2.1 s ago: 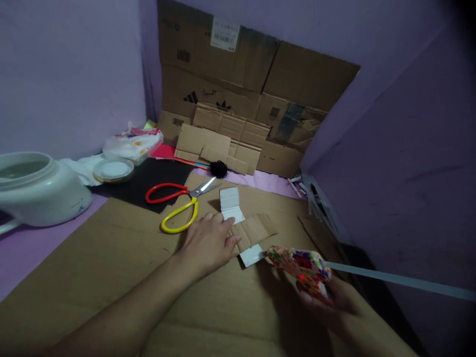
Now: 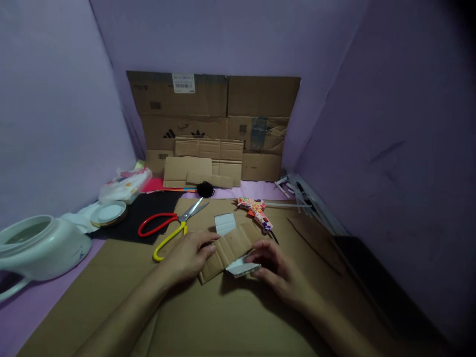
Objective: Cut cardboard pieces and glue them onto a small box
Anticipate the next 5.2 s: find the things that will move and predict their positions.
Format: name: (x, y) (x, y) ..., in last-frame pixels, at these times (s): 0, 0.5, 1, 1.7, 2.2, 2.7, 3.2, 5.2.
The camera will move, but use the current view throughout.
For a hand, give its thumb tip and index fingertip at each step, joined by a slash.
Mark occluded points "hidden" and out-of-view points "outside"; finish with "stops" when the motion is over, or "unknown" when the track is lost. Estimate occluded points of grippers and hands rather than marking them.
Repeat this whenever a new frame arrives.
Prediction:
brown folded cardboard strip: (228, 249) (233, 247) (242, 241) (238, 234) (239, 242) (236, 249) (233, 251) (240, 247)
white-faced cardboard strip: (237, 265) (236, 266) (237, 263) (238, 255) (240, 261) (245, 264) (236, 230) (240, 228)
left hand: (214, 245)/(224, 238) (213, 223)/(209, 203) (229, 251)/(236, 231) (231, 249)/(240, 228) (232, 257)/(242, 235) (225, 220)/(224, 219) (206, 277)/(215, 241) (232, 223)/(236, 234)
right hand: (254, 268)/(251, 253) (247, 272)/(249, 269) (246, 272)/(250, 273) (248, 264)/(252, 264) (254, 269)/(253, 271) (255, 270)/(256, 275) (255, 268)/(257, 272) (244, 276)/(249, 223)

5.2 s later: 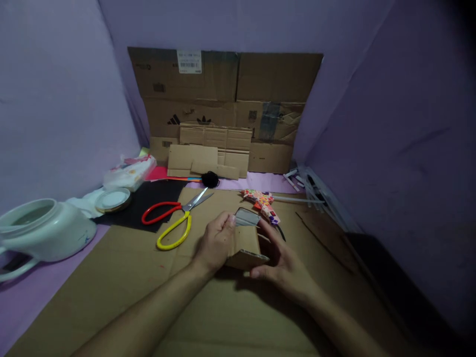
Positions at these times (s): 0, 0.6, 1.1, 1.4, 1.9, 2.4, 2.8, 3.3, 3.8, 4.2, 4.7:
brown folded cardboard strip: (246, 240) (255, 249) (259, 256) (259, 261) (256, 253) (259, 250) (257, 252) (255, 250) (254, 249) (255, 247) (254, 254)
white-faced cardboard strip: (246, 220) (246, 220) (256, 235) (260, 281) (259, 273) (260, 271) (257, 273) (256, 270) (257, 269) (256, 267) (256, 274)
left hand: (238, 215)/(242, 227) (243, 224)/(244, 229) (242, 239)/(246, 243) (246, 246)/(246, 234) (240, 273)/(249, 239) (260, 279)/(253, 224) (247, 273)/(252, 227) (247, 269)/(251, 230) (218, 215)/(211, 226) (208, 238)/(213, 241) (222, 273)/(234, 220)
right hand: (250, 271)/(256, 215) (254, 272)/(256, 224) (250, 281)/(269, 214) (252, 284)/(253, 229) (254, 283)/(257, 228) (251, 279)/(261, 223) (249, 281)/(265, 219) (252, 283)/(260, 229) (254, 271)/(258, 233) (254, 271)/(259, 233) (253, 276)/(260, 231)

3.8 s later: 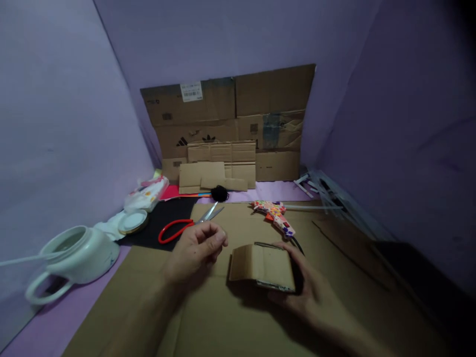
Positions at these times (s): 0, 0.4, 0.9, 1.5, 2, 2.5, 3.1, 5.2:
brown folded cardboard strip: (269, 266) (269, 263) (269, 271) (271, 279) (268, 279) (269, 279) (265, 272) (262, 270)
white-faced cardboard strip: (274, 288) (273, 285) (273, 294) (276, 301) (270, 295) (271, 296) (269, 286) (265, 285)
left hand: (227, 233)/(222, 244) (222, 255)/(227, 258) (238, 293)/(245, 235) (245, 294)/(251, 244) (250, 293)/(255, 240) (248, 314)/(250, 249) (245, 300)/(242, 239) unknown
right hand: (271, 290)/(271, 248) (272, 290)/(272, 248) (271, 295)/(273, 246) (270, 303)/(270, 247) (272, 306)/(271, 241) (275, 303)/(271, 236) (273, 307)/(264, 248) (271, 306)/(261, 252)

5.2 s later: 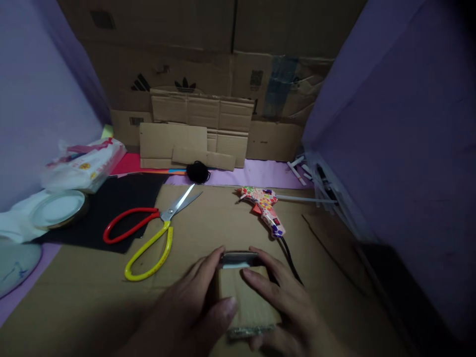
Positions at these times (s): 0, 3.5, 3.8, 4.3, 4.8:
brown folded cardboard strip: (245, 298) (245, 318) (246, 316) (245, 312) (252, 302)
white-faced cardboard strip: (250, 331) (232, 270) (232, 271) (239, 266) (259, 344)
right hand: (253, 348)/(247, 276) outside/(268, 292) (233, 345)/(243, 263) (234, 337)/(255, 258) (237, 354)/(261, 247)

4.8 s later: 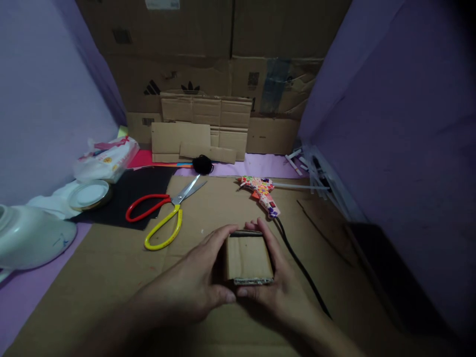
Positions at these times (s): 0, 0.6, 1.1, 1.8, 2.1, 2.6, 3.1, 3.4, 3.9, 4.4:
brown folded cardboard strip: (248, 258) (251, 266) (250, 266) (253, 273) (253, 273) (253, 273) (251, 268) (250, 261) (246, 252) (244, 243)
white-faced cardboard strip: (252, 283) (254, 294) (255, 291) (256, 291) (255, 292) (256, 290) (253, 286) (252, 286) (245, 273) (246, 262)
left hand: (234, 295)/(242, 230) (234, 291)/(250, 243) (228, 292)/(240, 238) (236, 288)/(243, 238) (237, 284)/(242, 240) (242, 296)/(242, 242) (235, 291)/(237, 236) (222, 288)/(234, 232) (238, 283)/(249, 238) (238, 276)/(243, 227)
right hand: (235, 290)/(257, 220) (237, 316)/(250, 241) (235, 303)/(248, 239) (248, 249)/(240, 237) (253, 262)/(249, 238) (241, 289)/(250, 237) (240, 297)/(248, 233) (235, 291)/(247, 233) (243, 282)/(252, 224) (245, 273)/(252, 217)

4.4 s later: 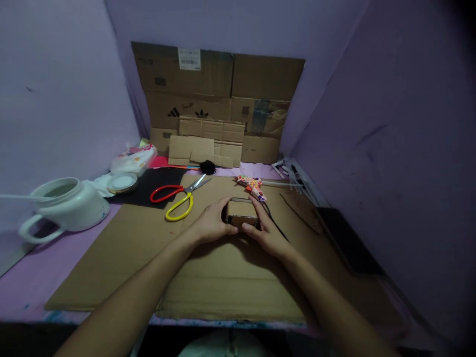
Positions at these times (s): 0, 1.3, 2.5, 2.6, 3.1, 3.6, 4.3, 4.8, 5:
brown folded cardboard strip: (241, 209) (238, 200) (237, 220) (238, 219) (237, 221) (236, 220) (236, 222) stops
white-faced cardboard strip: (242, 222) (239, 218) (239, 234) (239, 234) (239, 239) stops
left hand: (237, 231)/(240, 202) (235, 216)/(224, 188) (229, 245)/(222, 201) (232, 245)/(221, 201) (234, 245)/(226, 204) (236, 243)/(226, 205) (236, 242)/(229, 208) (240, 241)/(232, 211) (240, 242)/(233, 213)
right hand: (242, 223)/(246, 195) (239, 228)/(250, 198) (237, 236)/(246, 206) (237, 237)/(247, 206) (232, 245)/(243, 206) (232, 243)/(244, 203) (237, 241)/(245, 206) stops

